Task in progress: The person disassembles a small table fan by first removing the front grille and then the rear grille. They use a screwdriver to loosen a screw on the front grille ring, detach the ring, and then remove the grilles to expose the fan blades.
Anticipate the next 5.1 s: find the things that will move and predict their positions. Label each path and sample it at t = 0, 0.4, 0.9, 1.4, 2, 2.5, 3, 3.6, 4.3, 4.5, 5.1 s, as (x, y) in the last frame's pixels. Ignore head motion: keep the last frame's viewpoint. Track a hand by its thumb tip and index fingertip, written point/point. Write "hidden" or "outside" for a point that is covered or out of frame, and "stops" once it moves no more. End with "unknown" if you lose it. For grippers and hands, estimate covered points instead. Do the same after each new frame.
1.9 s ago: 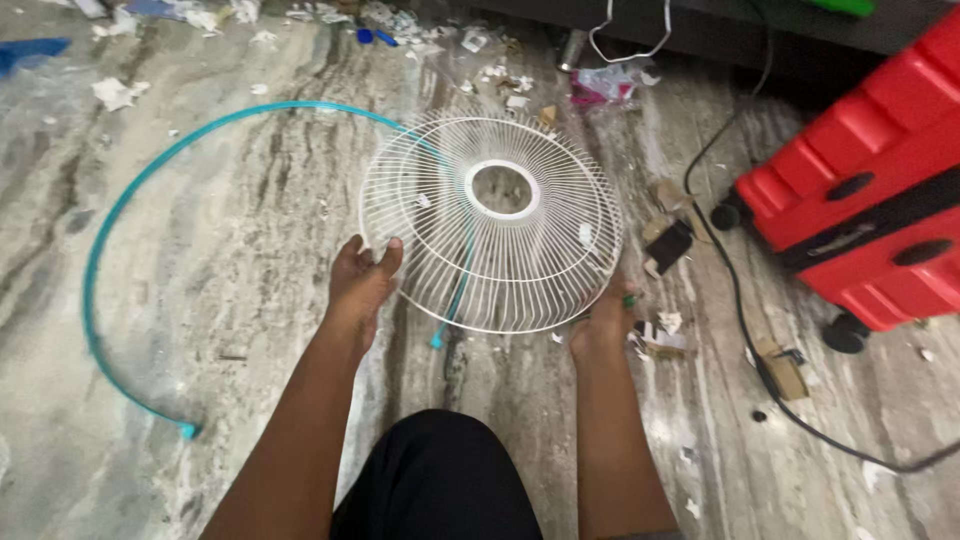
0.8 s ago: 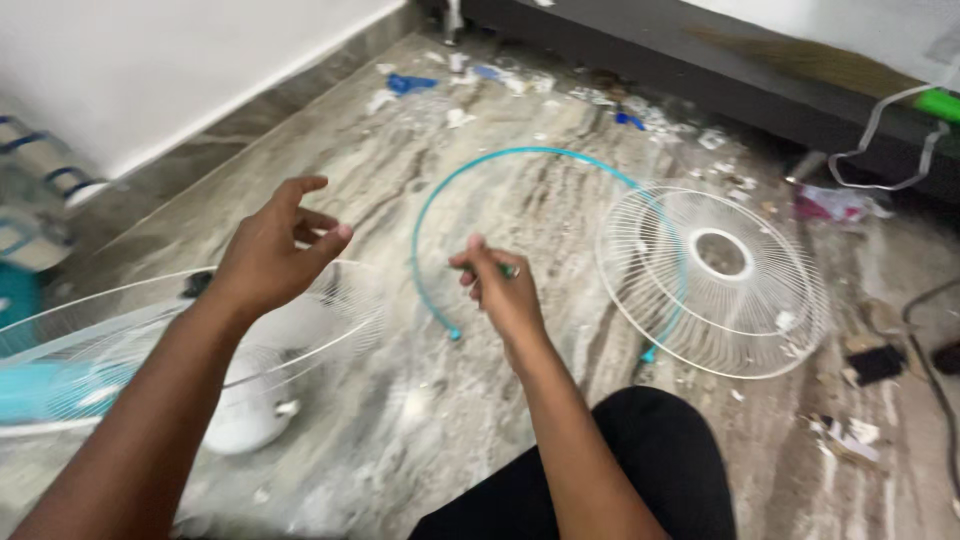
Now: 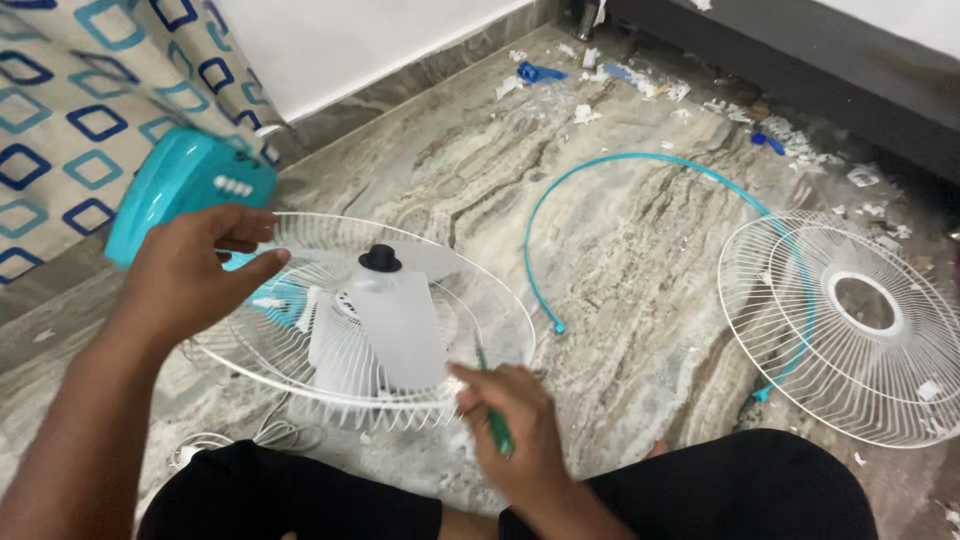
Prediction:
teal table fan with white blades and rear grille: (353, 307) (333, 308) (329, 325) (336, 322) (288, 347) (287, 349) (304, 338) (338, 277) (326, 268) (380, 257) (376, 259)
green screwdriver: (494, 413) (361, 477) (474, 300) (506, 289) (501, 290) (509, 290) (508, 320) hidden hidden hidden hidden
left hand: (284, 257)/(266, 222) (252, 245)/(232, 203) (275, 277)/(258, 241) (307, 303)/(325, 285) (205, 355)/(233, 300) (91, 382)/(8, 356) (84, 356)/(119, 345) (152, 323)/(210, 303) (159, 299)/(217, 294) (106, 315)/(173, 324) (250, 398)/(226, 368)
right hand: (468, 401)/(453, 367) (367, 497)/(349, 472) (433, 323)/(450, 278) (492, 285)/(484, 273) (458, 291)/(466, 276) (469, 287)/(470, 277) (485, 327)/(482, 316) (573, 258)/(555, 245) (516, 300)/(523, 258) (539, 301)/(546, 266) (530, 289)/(532, 251)

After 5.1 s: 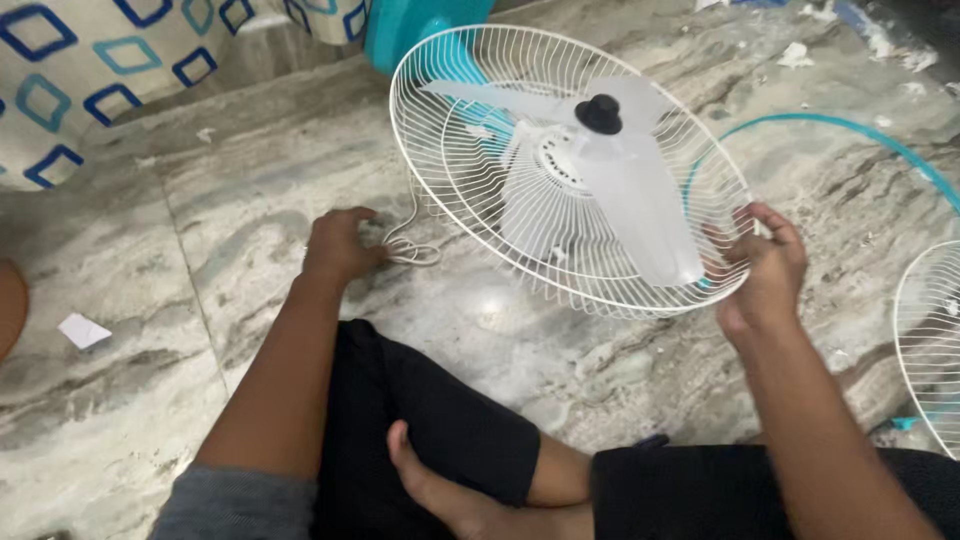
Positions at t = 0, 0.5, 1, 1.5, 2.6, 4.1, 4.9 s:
teal table fan with white blades and rear grille: (562, 154) (561, 157) (551, 151) (556, 144) (534, 149) (559, 172) (559, 172)
green screwdriver: hidden hidden hidden hidden (716, 291) (834, 254) (826, 258)
left hand: (389, 252)/(374, 214) (311, 214)/(315, 217) (438, 186)/(448, 189) (525, 230)/(494, 207) (491, 217)/(479, 204) (781, 277)/(786, 265) (780, 271)/(783, 269)
right hand: (735, 246)/(751, 205) (718, 235)/(730, 203) (720, 244)/(736, 208) (706, 271)/(719, 239) (691, 305)/(695, 292) (807, 267)/(821, 260) (795, 270)/(811, 264)

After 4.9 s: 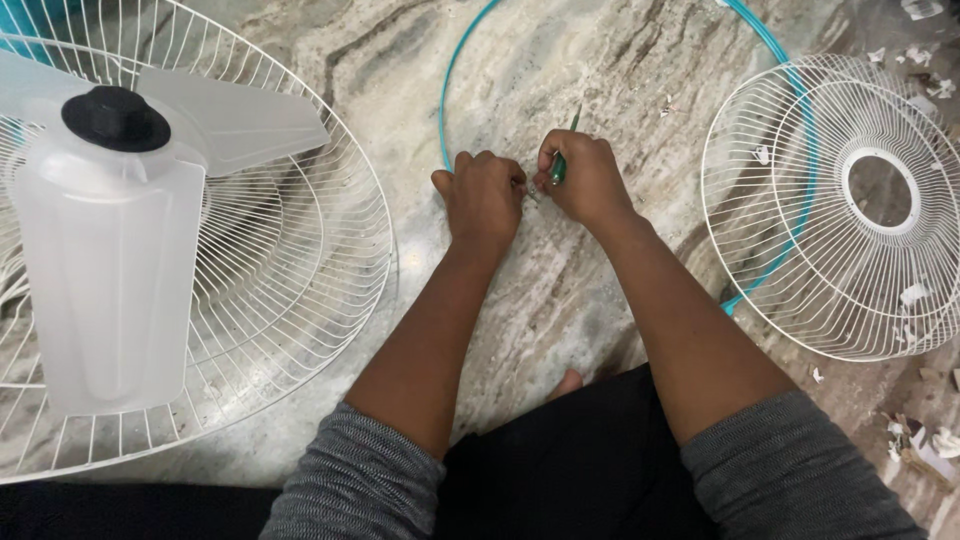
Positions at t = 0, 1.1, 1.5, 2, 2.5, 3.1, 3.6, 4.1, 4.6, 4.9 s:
teal table fan with white blades and rear grille: (127, 218) (127, 218) (127, 218) (127, 218) (74, 195) (138, 273) (149, 246) (148, 244) (137, 240) (134, 235)
green screwdriver: (562, 156) (580, 180) (515, 216) (335, 339) (307, 407) outside (205, 267) (199, 255) (182, 251) (175, 248)
left hand: (519, 191)/(521, 186) (511, 171)/(489, 159) (388, 210)/(297, 96) outside outside outside (171, 365)/(50, 243) (165, 361)/(43, 233) (145, 351)/(42, 232) (146, 355)/(48, 229)
right hand: (540, 179)/(549, 169) (541, 163)/(546, 170) (463, 191)/(467, 189) (279, 347)/(285, 315) (261, 446)/(273, 431) outside (102, 306)/(139, 253) (116, 293)/(144, 263) (141, 292)/(107, 246) (126, 306)/(78, 237)

